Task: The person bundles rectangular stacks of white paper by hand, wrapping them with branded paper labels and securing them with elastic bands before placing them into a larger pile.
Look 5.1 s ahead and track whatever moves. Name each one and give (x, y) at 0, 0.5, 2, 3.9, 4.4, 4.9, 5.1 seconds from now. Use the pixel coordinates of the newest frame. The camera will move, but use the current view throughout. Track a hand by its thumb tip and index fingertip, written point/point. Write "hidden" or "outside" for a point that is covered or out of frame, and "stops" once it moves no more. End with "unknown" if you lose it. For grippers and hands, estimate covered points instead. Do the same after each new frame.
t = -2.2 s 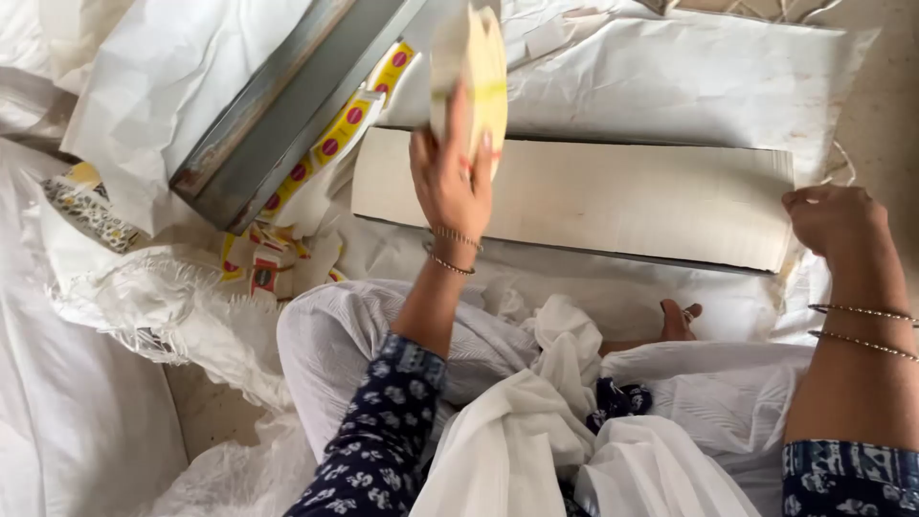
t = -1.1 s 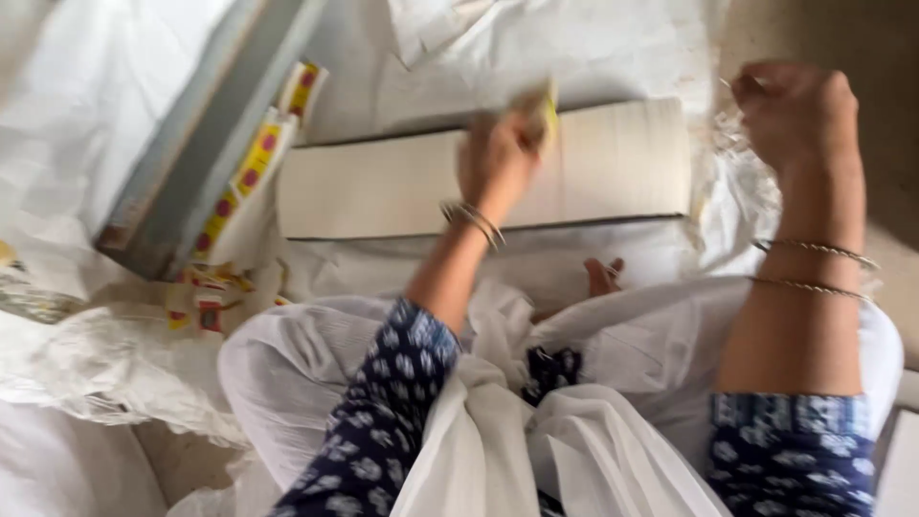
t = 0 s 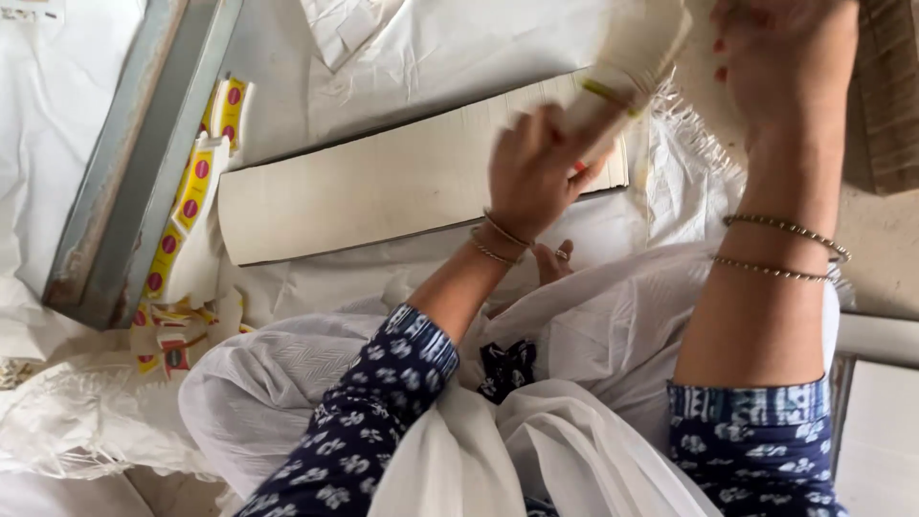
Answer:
small rubber-banded paper bundle: (626, 72) (675, 66) (465, 37) stops
long metal tray packed with white paper: (424, 172) (424, 172) (416, 172) (399, 152) (428, 161) (415, 204) (421, 208)
left hand: (605, 149)/(623, 101) (659, 134)/(672, 93) (596, 89)/(606, 86) (221, 201)/(218, 201) (267, 202)/(252, 211) (255, 209)/(260, 199) (257, 208)/(265, 203)
right hand: (730, 6)/(723, 1) outside (635, 136)/(647, 131) unknown

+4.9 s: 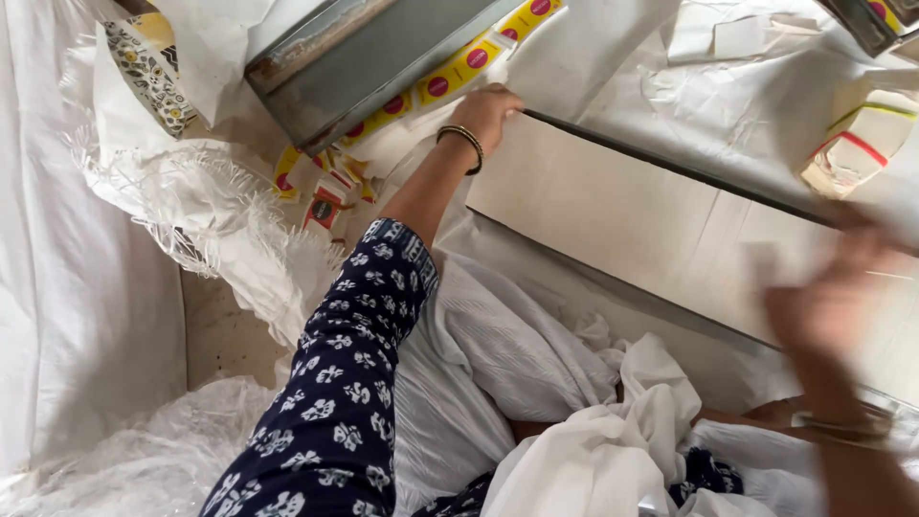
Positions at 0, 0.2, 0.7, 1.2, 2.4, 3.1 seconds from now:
left hand: (501, 106)/(513, 103) (503, 107)/(513, 109) (501, 121)/(514, 114) (549, 163)/(544, 126) (530, 124)/(496, 95) outside
right hand: (758, 253)/(857, 227) (494, 245)/(493, 186) (485, 226)/(490, 153) (660, 364)/(686, 387) outside outside

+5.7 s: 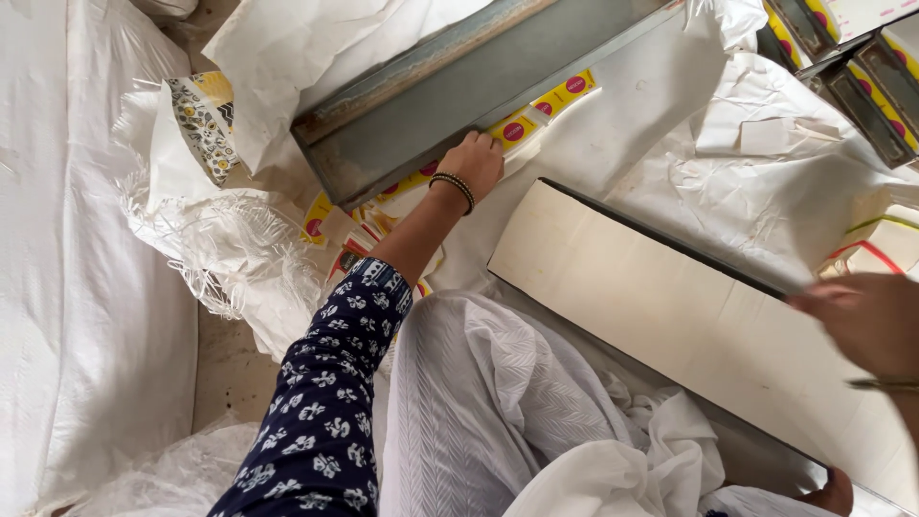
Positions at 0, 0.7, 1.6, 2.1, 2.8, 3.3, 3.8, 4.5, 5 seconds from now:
yellow label with pink logos: hidden hidden (523, 169) outside outside outside outside outside outside
yellow label with pink logos: hidden hidden hidden hidden hidden hidden hidden outside (509, 236)
left hand: (498, 161)/(491, 155) (499, 169)/(493, 157) (489, 171)/(501, 133) (645, 228)/(660, 211) outside outside outside outside (516, 215)/(523, 217)
right hand: (816, 306)/(831, 294) (552, 270)/(563, 263) (536, 161)/(540, 181) outside outside outside outside outside unknown

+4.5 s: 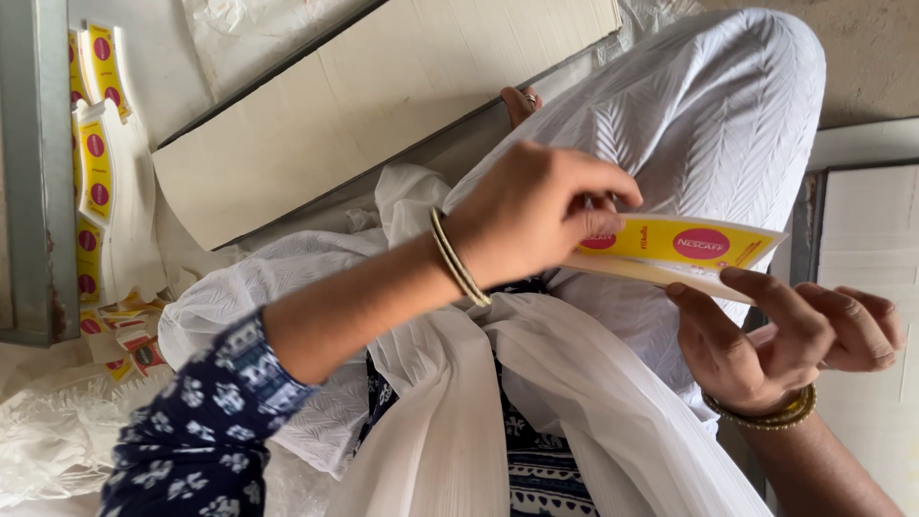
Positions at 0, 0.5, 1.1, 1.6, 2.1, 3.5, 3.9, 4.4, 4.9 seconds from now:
yellow label with pink logos: (661, 279) (663, 247) (666, 208) (648, 199) outside outside outside outside outside
yellow label with pink logos: (661, 238) (197, 296) (199, 266) stops
left hand: (621, 241)/(638, 215) (170, 287)/(177, 280) (489, 205)/(481, 146) (599, 175)/(623, 167) outside outside outside outside outside

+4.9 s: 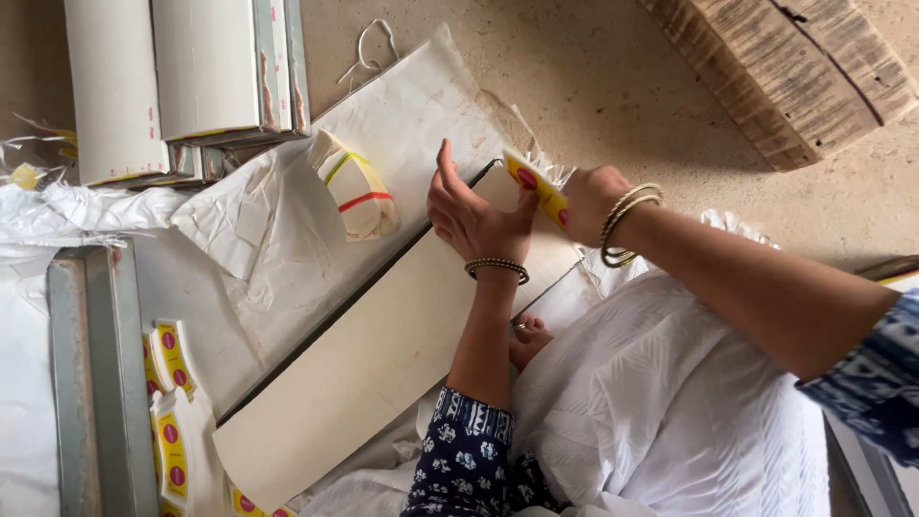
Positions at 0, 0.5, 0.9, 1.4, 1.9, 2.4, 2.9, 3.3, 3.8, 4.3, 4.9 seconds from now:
yellow label with pink logos: (543, 194) (547, 189) (539, 182) (547, 189) (555, 196) (564, 205) (560, 203) (561, 188) (547, 185) (556, 189) (557, 197)
right hand: (579, 227)/(585, 205) (586, 239)/(587, 202) (575, 239)/(574, 192) (582, 224)/(590, 219) (567, 209)/(568, 201) (544, 175)/(545, 167) (537, 175)/(535, 164) (566, 201)/(573, 187) (581, 213)/(594, 201) (599, 232)/(603, 223) (537, 172)/(543, 162)

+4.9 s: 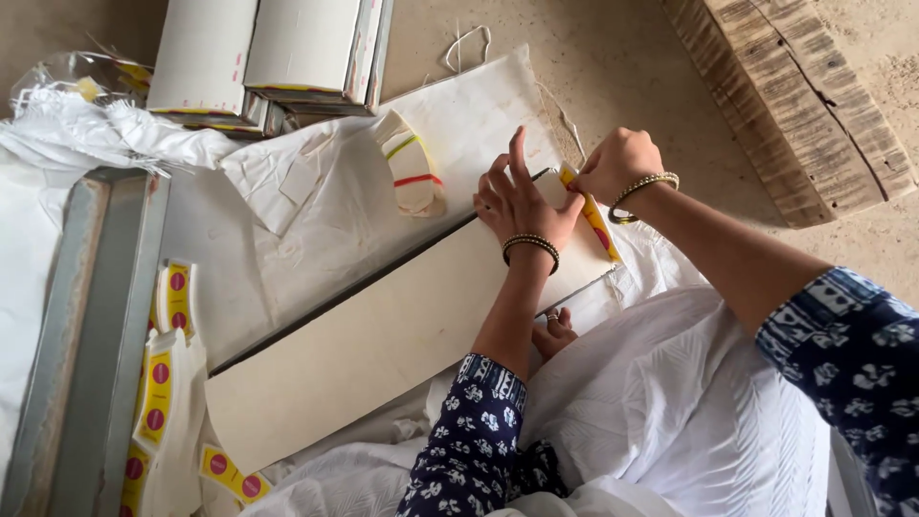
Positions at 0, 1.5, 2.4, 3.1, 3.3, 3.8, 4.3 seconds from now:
left hand: (580, 197)/(517, 131) (574, 198)/(521, 130) (572, 198)/(514, 129) (572, 199)/(509, 132) (570, 197)/(503, 135) (583, 198)/(502, 143) (575, 196)/(500, 146)
right hand: (577, 185)/(584, 178) (610, 228)/(608, 221) (612, 246)/(612, 244) (612, 246)/(611, 246) (610, 238)/(610, 237) (577, 203)/(592, 201) (581, 203)/(588, 195)

